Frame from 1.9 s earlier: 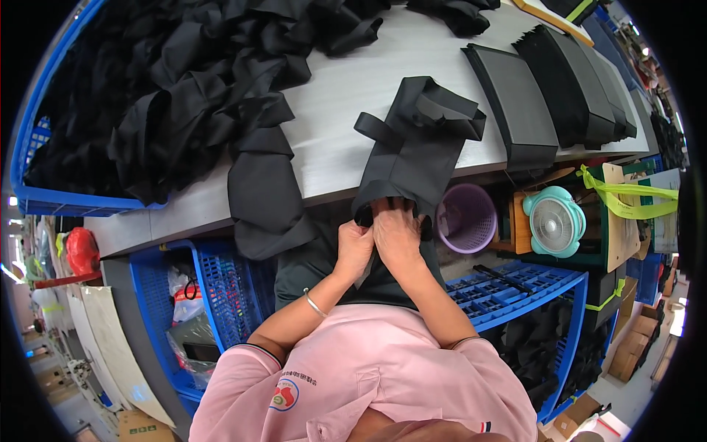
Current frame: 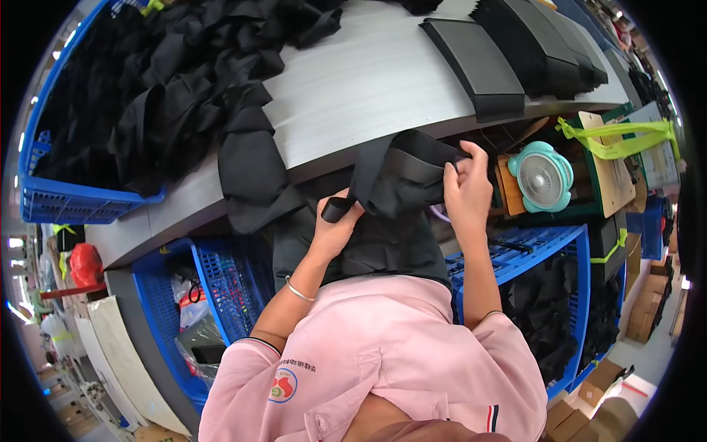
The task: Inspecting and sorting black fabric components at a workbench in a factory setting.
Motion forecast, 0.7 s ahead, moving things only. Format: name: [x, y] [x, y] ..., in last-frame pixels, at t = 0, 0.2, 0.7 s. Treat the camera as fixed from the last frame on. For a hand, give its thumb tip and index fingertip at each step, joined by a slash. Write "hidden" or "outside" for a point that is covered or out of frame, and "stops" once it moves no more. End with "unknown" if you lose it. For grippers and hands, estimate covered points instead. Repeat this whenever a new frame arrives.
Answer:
right hand: [451, 168]/[467, 151] [473, 155]/[486, 131] [421, 194]/[419, 193]

